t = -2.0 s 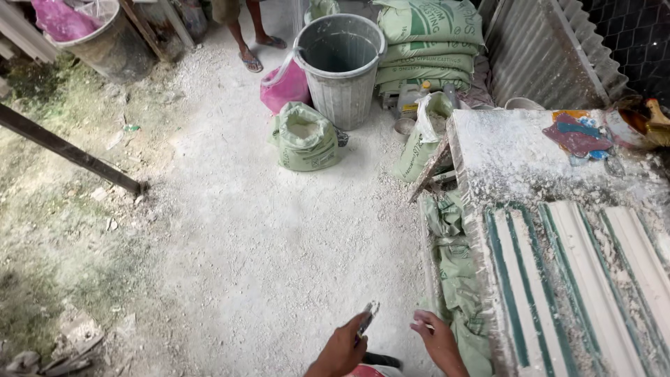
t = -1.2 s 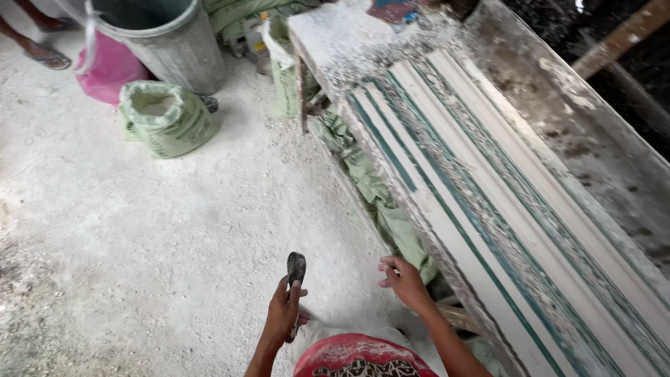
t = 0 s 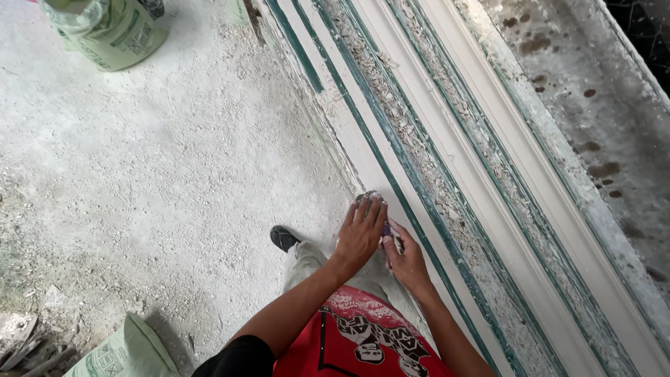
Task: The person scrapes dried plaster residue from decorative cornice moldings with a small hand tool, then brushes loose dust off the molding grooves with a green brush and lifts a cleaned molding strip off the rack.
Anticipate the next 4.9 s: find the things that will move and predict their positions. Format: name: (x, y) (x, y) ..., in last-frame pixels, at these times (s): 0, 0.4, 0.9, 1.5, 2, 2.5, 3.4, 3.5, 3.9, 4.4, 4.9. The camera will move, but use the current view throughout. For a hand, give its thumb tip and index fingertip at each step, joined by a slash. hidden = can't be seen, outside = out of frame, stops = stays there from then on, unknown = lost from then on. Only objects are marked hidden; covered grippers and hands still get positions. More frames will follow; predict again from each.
small metal scraper with purple handle: (383, 223) (387, 207) (390, 226) (392, 236) (384, 218) (349, 145) (377, 210) (364, 181) (344, 147) (369, 184) (319, 94)
left hand: (379, 229)/(382, 200) (378, 201)/(383, 182) (383, 219)/(386, 205) (387, 234)/(388, 219) (369, 215)/(375, 197) (346, 146)/(343, 135) (366, 204)/(371, 184) (354, 176)/(359, 159) (337, 143)/(343, 130) (363, 181)/(365, 162) (316, 97)/(318, 81)
right hand: (384, 238)/(386, 220) (385, 220)/(388, 208) (391, 237)/(396, 224) (393, 248)/(397, 234) (386, 234)/(389, 223) (351, 156)/(356, 148) (378, 223)/(384, 210) (361, 188)/(365, 173) (347, 160)/(353, 149) (371, 201)/(378, 189) (318, 102)/(326, 94)

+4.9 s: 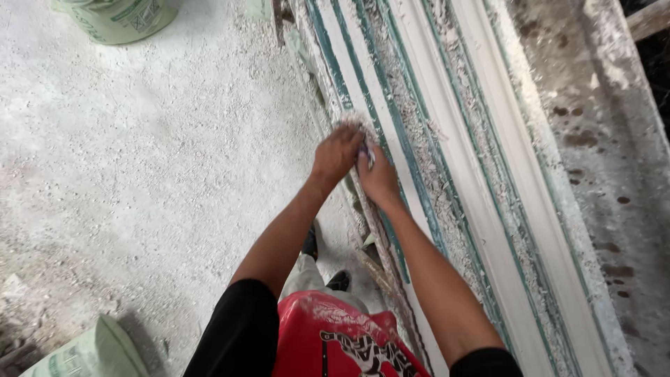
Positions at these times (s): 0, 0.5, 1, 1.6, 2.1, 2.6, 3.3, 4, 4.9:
small metal scraper with purple handle: (362, 145) (394, 244) (333, 211) (305, 224) (299, 357) outside outside outside outside
left hand: (359, 147)/(364, 132) (382, 249)/(393, 227) (334, 215)/(337, 217) (306, 241)/(307, 234) outside outside outside outside outside
right hand: (361, 154)/(368, 144) (392, 259)/(397, 246) (345, 252)/(351, 242) (409, 316)/(403, 303) outside outside outside outside outside

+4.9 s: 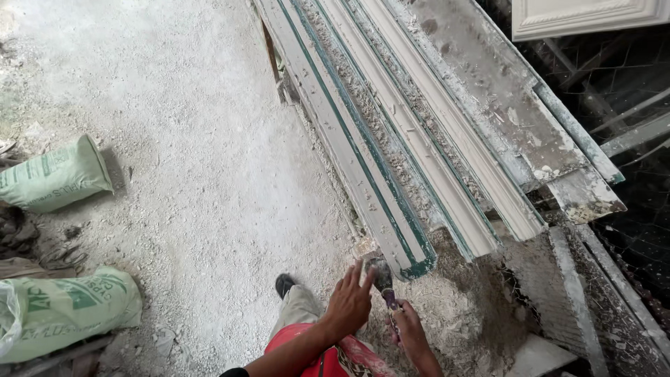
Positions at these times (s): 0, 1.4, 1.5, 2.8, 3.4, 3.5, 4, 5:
small metal scraper with purple handle: (386, 291) (403, 283) (410, 300) (386, 248) (377, 231) (387, 258) (382, 249) (366, 209)
left hand: (367, 298)/(372, 267) (406, 286)/(399, 272) (407, 288)/(402, 275) (386, 242)/(385, 228) (377, 232)/(379, 216) (386, 255)/(388, 239) (379, 244)/(380, 231) (364, 207)/(363, 192)
right hand: (394, 310)/(390, 302) (406, 299)/(411, 298) (411, 308)/(416, 305) (388, 258)/(392, 260) (377, 239)/(385, 235) (387, 263)/(392, 264) (381, 253)/(385, 257) (367, 218)/(375, 218)

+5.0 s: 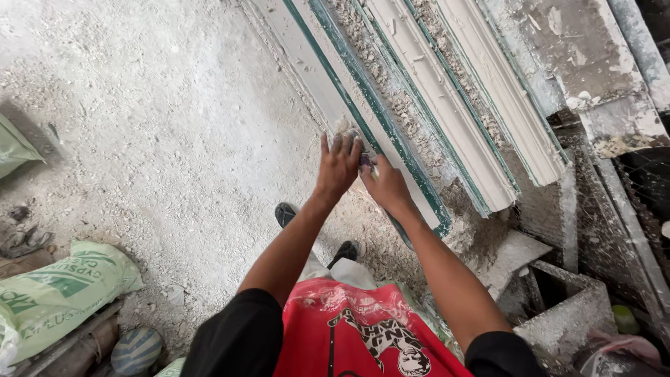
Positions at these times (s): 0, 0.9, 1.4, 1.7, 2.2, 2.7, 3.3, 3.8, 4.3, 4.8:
small metal scraper with purple handle: (362, 158) (398, 217) (390, 199) (358, 148) (351, 153) (344, 150) (369, 180) (355, 147) (314, 78) (303, 73)
left hand: (359, 155)/(356, 137) (395, 209)/(394, 190) (383, 192)/(386, 177) (358, 143)/(354, 123) (344, 148)/(344, 130) (338, 152)/(340, 129) (358, 184)/(367, 161) (350, 148)/(350, 128) (312, 80)/(306, 64) (300, 75)/(298, 57)
right hand: (366, 170)/(373, 166) (398, 225)/(403, 224) (389, 210)/(397, 205) (360, 156)/(369, 154) (351, 168)/(357, 159) (342, 163)/(349, 158) (368, 190)/(372, 173) (354, 155)/(358, 144) (313, 87)/(317, 74) (302, 78)/(306, 69)

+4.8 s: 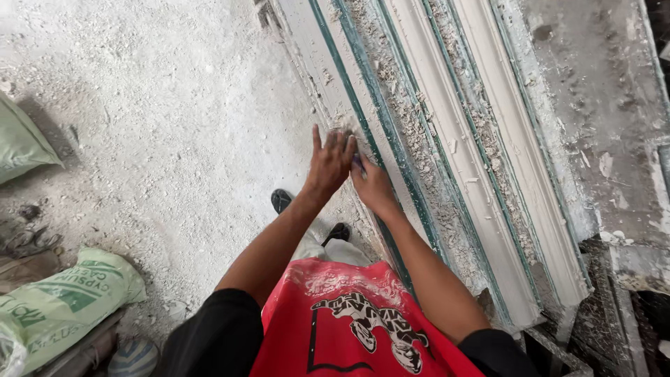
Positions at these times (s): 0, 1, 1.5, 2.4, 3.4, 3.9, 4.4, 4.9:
small metal scraper with purple handle: (355, 158) (349, 126) (376, 194) (339, 101) (325, 102) (345, 135) (340, 129) (309, 48)
left hand: (350, 156)/(352, 139) (347, 126)/(346, 112) (367, 189)/(371, 173) (339, 93)/(337, 77) (317, 107)/(323, 80) (335, 129)/(342, 113) (336, 122)/(336, 106) (306, 46)/(305, 23)
right hand: (356, 168)/(358, 155) (350, 142)/(351, 138) (375, 207)/(380, 190) (339, 110)/(343, 107) (322, 109)/(333, 91) (339, 146)/(352, 128) (337, 134)/(349, 121) (307, 55)/(317, 48)

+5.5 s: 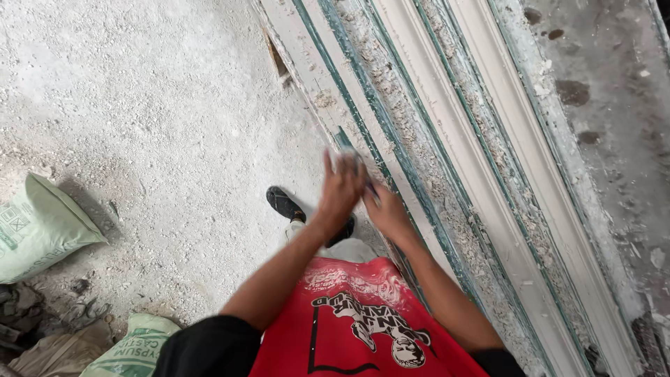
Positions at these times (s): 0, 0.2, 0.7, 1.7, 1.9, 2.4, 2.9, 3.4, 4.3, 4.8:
small metal scraper with purple handle: (366, 183) (392, 232) (368, 177) (348, 125) (375, 185) (346, 126) (304, 64) (317, 105) (344, 160) (303, 72)
left hand: (358, 177)/(357, 159) (385, 234)/(386, 208) (363, 175)/(364, 157) (347, 120)/(346, 103) (371, 173)/(372, 155) (346, 124)/(349, 100) (306, 65)/(306, 42) (314, 109)/(313, 83) (338, 153)/(340, 135) (299, 69)/(299, 48)
right hand: (366, 190)/(367, 179) (391, 242)/(394, 230) (367, 186)/(369, 176) (350, 133)/(359, 118) (368, 185)/(377, 165) (343, 132)/(353, 119) (303, 71)/(315, 56) (319, 119)/(328, 107) (341, 164)/(350, 151) (304, 80)/(312, 69)

